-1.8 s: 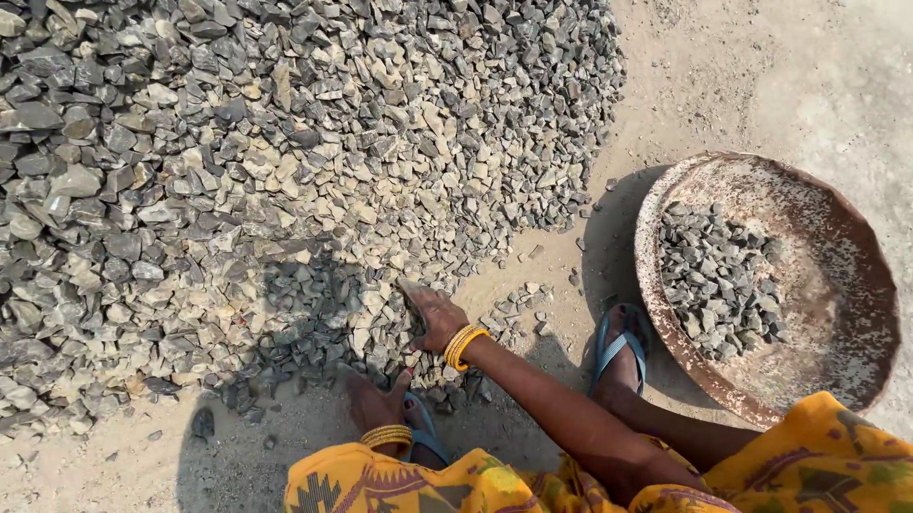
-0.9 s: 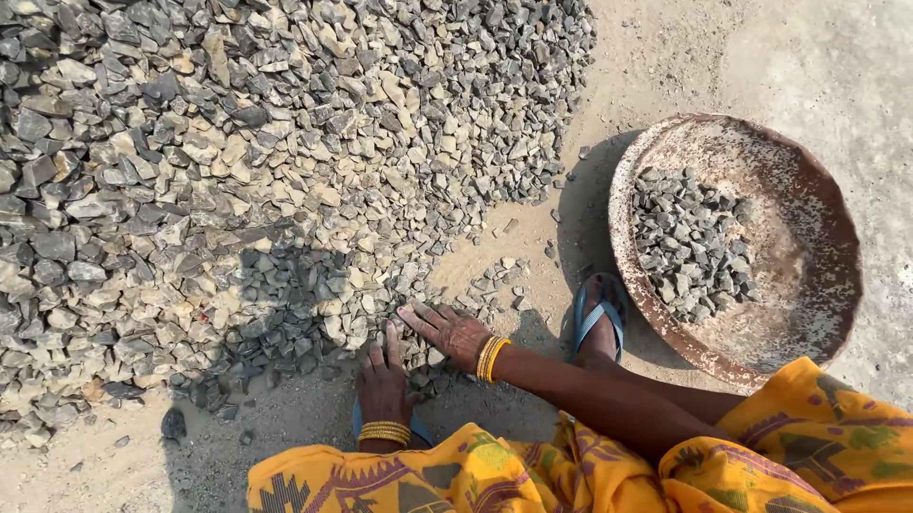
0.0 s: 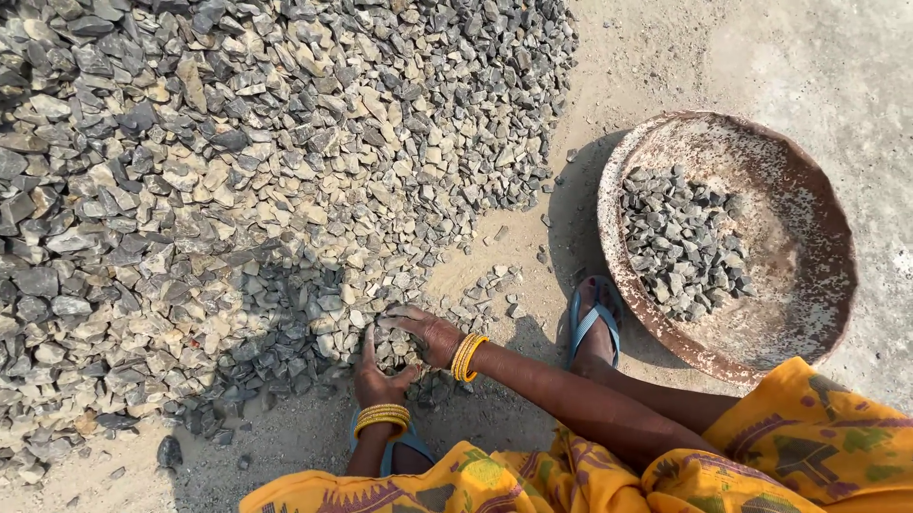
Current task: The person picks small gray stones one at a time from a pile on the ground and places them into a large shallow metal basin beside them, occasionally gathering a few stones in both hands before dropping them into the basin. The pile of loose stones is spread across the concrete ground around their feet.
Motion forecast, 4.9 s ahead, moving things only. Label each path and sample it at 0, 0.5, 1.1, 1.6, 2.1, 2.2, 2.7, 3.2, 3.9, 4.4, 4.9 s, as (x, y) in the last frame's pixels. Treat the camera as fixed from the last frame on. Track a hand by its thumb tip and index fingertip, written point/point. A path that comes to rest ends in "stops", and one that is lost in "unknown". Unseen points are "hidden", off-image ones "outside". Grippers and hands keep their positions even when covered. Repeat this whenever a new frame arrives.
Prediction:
handful of gray stones: (395, 346) (397, 337) (647, 199) hidden hidden hidden hidden hidden hidden hidden hidden
handful of gray stones: hidden hidden hidden hidden (378, 345) (385, 348) (391, 346) (383, 356) (375, 363) (376, 354) (391, 362)
left hand: (417, 369)/(371, 325) (407, 363)/(378, 319) (625, 243)/(594, 162) (358, 330)/(313, 295) (398, 379)/(357, 332) (411, 393)/(371, 345) (406, 395)/(364, 349) (405, 387)/(343, 345) (396, 392)/(330, 350) (391, 385)/(334, 333) (407, 397)/(366, 344)
right hand: (416, 358)/(380, 321) (424, 362)/(386, 317) (662, 229)/(644, 158) (424, 283)/(412, 246) (408, 350)/(375, 320) (417, 346)/(386, 319) (424, 362)/(397, 301) (413, 391)/(383, 314) (407, 388)/(373, 320) (406, 379)/(376, 315) (415, 382)/(380, 330)

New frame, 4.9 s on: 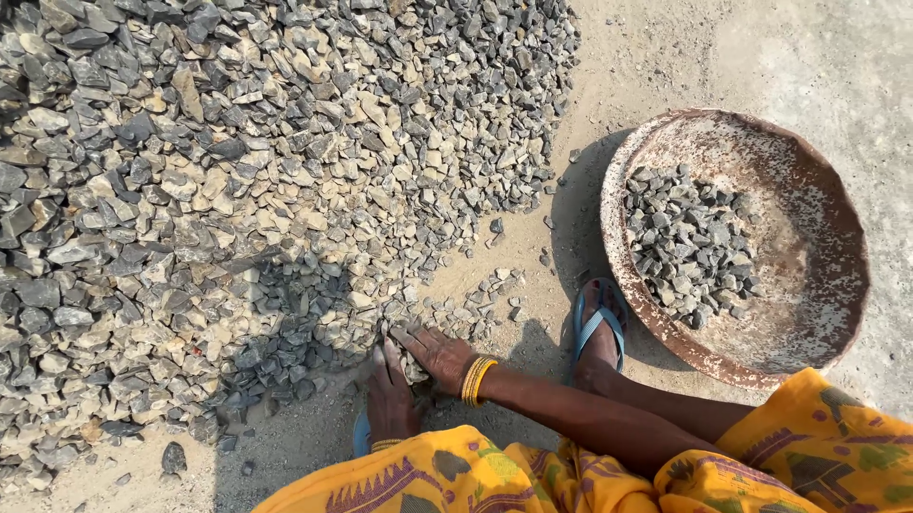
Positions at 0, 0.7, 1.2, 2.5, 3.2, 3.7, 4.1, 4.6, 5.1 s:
handful of gray stones: (407, 359) (400, 335) (460, 242) hidden hidden hidden hidden hidden hidden
left hand: (422, 394)/(382, 341) (407, 362)/(387, 312) (463, 279)/(454, 218) (294, 377)/(240, 388) (359, 341)/(292, 336) (405, 377)/(362, 343) (374, 369)/(360, 348) (329, 364)/(311, 345) (377, 350)/(353, 324)
right hand: (430, 379)/(396, 327) (415, 365)/(391, 308) (475, 281)/(462, 207) (420, 301)/(424, 257) (390, 298)/(374, 256) (416, 341)/(383, 307) (407, 335)/(373, 310) (427, 301)/(424, 281) (412, 326)/(399, 292)

